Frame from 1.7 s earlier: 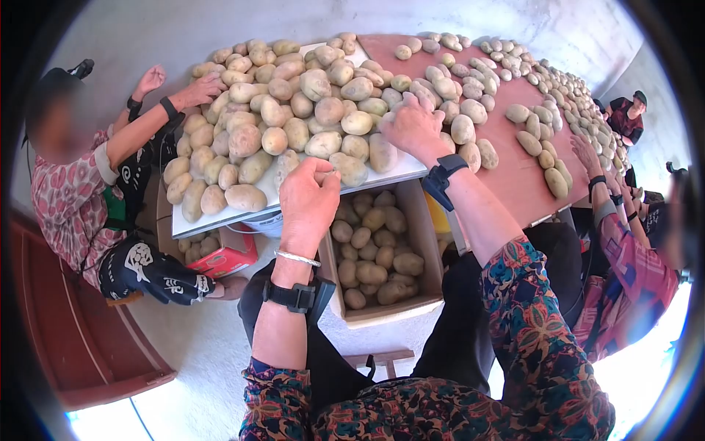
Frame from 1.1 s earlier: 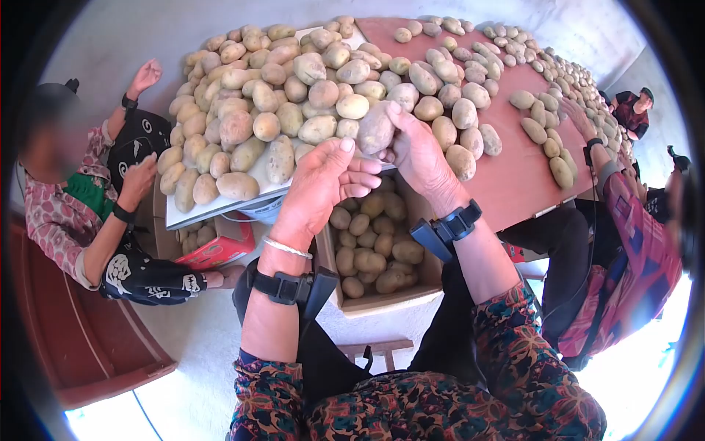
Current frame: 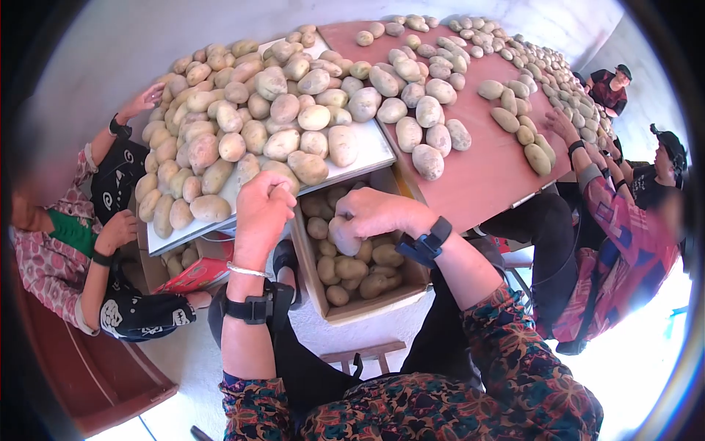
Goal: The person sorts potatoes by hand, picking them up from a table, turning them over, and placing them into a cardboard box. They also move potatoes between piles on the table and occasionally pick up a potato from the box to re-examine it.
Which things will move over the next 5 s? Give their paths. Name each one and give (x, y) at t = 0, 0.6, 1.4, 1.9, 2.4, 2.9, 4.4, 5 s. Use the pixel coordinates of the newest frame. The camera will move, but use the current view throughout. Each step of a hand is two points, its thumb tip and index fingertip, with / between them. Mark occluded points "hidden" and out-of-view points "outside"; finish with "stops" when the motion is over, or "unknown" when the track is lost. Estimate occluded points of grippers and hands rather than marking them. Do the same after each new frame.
large pale round potato: (365, 104) (357, 91) (348, 74) (300, 149) (317, 157) (341, 193) hidden hidden
large pale oblong potato: (343, 144) (343, 144) (343, 144) (343, 144) (343, 144) (343, 144) (343, 131) (332, 158)
left hand: (286, 186)/(290, 188) (274, 168)/(279, 169) (274, 166)/(279, 167) (284, 157)/(293, 148) (306, 169)/(296, 148) (350, 201)/(333, 192) (314, 205)/(308, 205) (312, 170)/(300, 151)
right hand: (342, 232)/(350, 227) (357, 114)/(355, 104) (345, 78)/(357, 65) (323, 147)/(307, 122) (333, 157)/(324, 133) (340, 189)/(347, 186) (345, 143)/(354, 129) (361, 144)/(341, 142)

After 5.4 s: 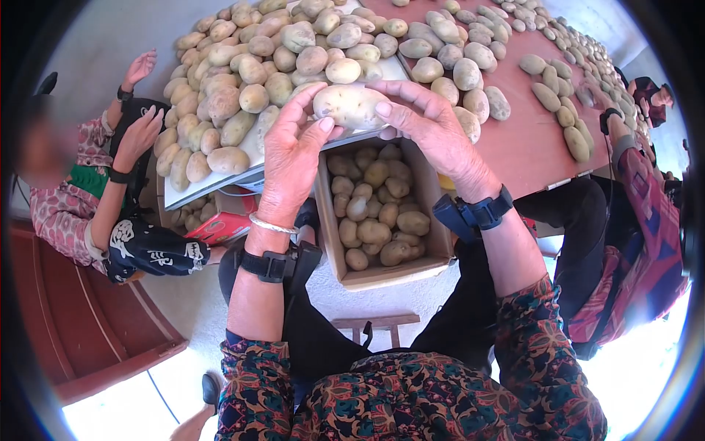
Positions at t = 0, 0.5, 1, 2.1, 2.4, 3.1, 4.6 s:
large pale oblong potato: (350, 107) (323, 105) (253, 96) (246, 101) (255, 98) (289, 99) hidden
tan oval potato: (334, 121) (334, 121) (330, 117) (384, 80) (416, 80) (404, 172) hidden
left hand: (331, 118)/(326, 86) (287, 99)/(302, 97) (224, 110)/(243, 98) (222, 112)/(244, 98) (229, 108)/(253, 95) (263, 100)/(281, 96) (324, 141)/(326, 144)
right hand: (381, 103)/(367, 91) (388, 100)/(381, 76) (340, 136)/(344, 116) (399, 52)/(374, 60) (434, 56)/(409, 64) (394, 158)/(408, 158) (400, 102)/(398, 100)

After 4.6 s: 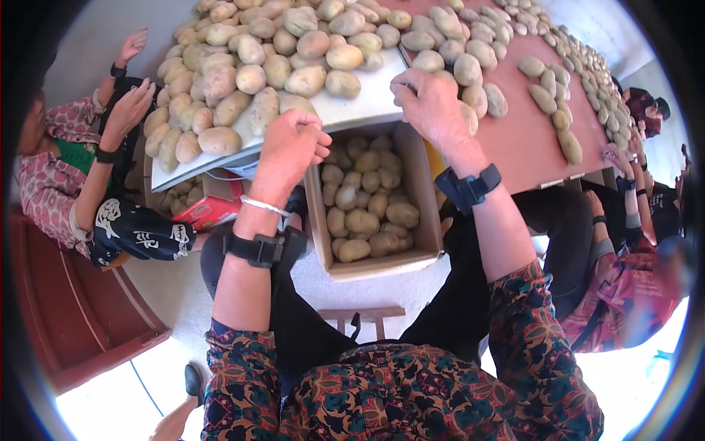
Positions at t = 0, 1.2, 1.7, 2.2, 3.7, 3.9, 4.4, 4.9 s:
long greenish potato: (297, 106) (313, 109) (310, 99) (303, 105) (364, 113) (367, 107) (360, 122) (356, 158)
left hand: (318, 124)/(319, 128) (295, 122)/(299, 115) (310, 98)/(320, 101) (313, 107)/(320, 98) (349, 116)/(350, 113) (340, 103)/(350, 114) (335, 126)/(339, 132) (261, 121)/(255, 107)
right hand: (396, 90)/(395, 89) (339, 94)/(327, 107) (362, 81)/(343, 88) (355, 106)/(348, 90) (377, 116)/(375, 99) (371, 113)/(370, 100) (365, 104)/(376, 112) (351, 152)/(368, 146)

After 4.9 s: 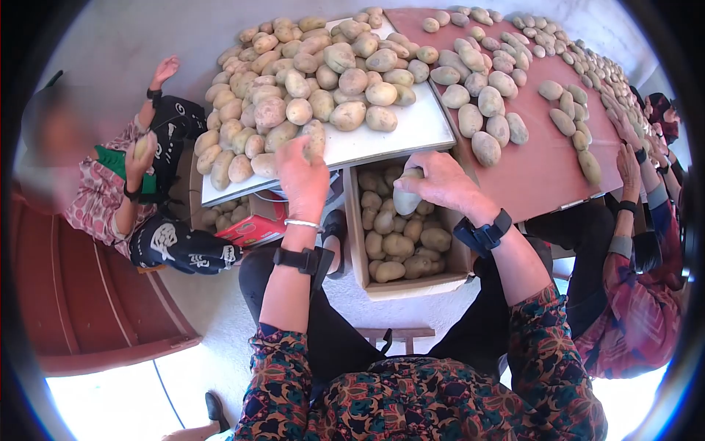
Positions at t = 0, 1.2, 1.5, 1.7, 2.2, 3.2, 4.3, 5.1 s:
long greenish potato: (408, 193) (431, 174) (432, 175) (432, 175) (440, 182) hidden hidden hidden
long speckled potato: (314, 140) (366, 181) (380, 198) (401, 212) hidden hidden hidden hidden
smooth pinkish-tan oval potato: (266, 165) (266, 165) (266, 165) (266, 165) (266, 165) (274, 165) (257, 147) (335, 172)
left hand: (315, 153)/(309, 139) (350, 165)/(360, 167) (377, 186)/(374, 186) (399, 200)/(397, 199) (377, 182)/(378, 179) (256, 170)/(260, 150) (262, 159)/(243, 136) (322, 165)/(318, 169)
right hand: (401, 186)/(414, 179) (427, 168)/(440, 160) (427, 170)/(439, 160) (426, 169)/(438, 160) (435, 179)/(443, 167) (437, 206)/(439, 195) stops

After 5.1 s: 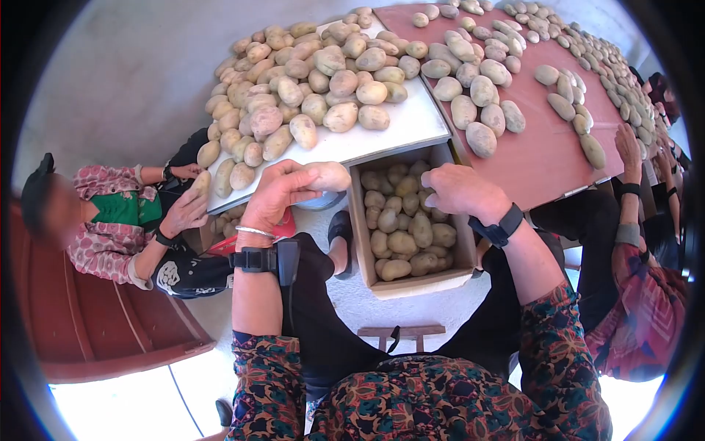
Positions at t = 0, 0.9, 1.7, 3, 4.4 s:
left hand: (314, 170)/(312, 174) (320, 147)/(320, 147) (306, 142)/(301, 138) (305, 139)/(300, 137) (299, 136)/(300, 138)

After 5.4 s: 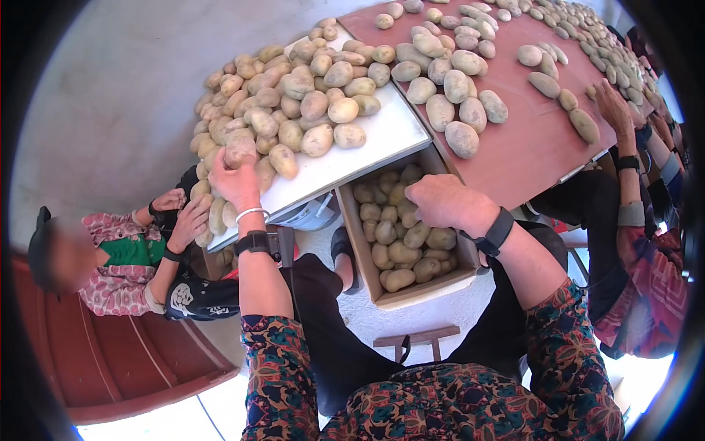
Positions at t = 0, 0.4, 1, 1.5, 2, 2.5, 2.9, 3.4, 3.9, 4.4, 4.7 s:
rough pink round potato: (240, 152) (247, 149) (353, 208) (403, 230) hidden hidden hidden hidden hidden hidden hidden
yellowish oval potato: (317, 140) (317, 140) (317, 140) (317, 140) (317, 140) (323, 138) (322, 135) (357, 184) (364, 213) hidden hidden
left hand: (247, 152)/(226, 145) (225, 157)/(253, 140) (358, 196)/(351, 208) (368, 199)/(364, 203) (285, 164)/(276, 155) (328, 152)/(310, 133) (327, 140)/(309, 128) (358, 178)/(361, 169) (359, 215)/(367, 202) (355, 201)/(351, 188) (355, 196)/(349, 182)
right hand: (427, 212)/(425, 207) (430, 214)/(425, 207) (425, 212)/(421, 202) (422, 207)/(423, 198) (422, 207)/(423, 199) (425, 210)/(420, 202) (425, 210)/(425, 201) (426, 208)/(427, 197) (428, 202)/(430, 191) (430, 137)/(433, 134) (456, 132)/(464, 119)

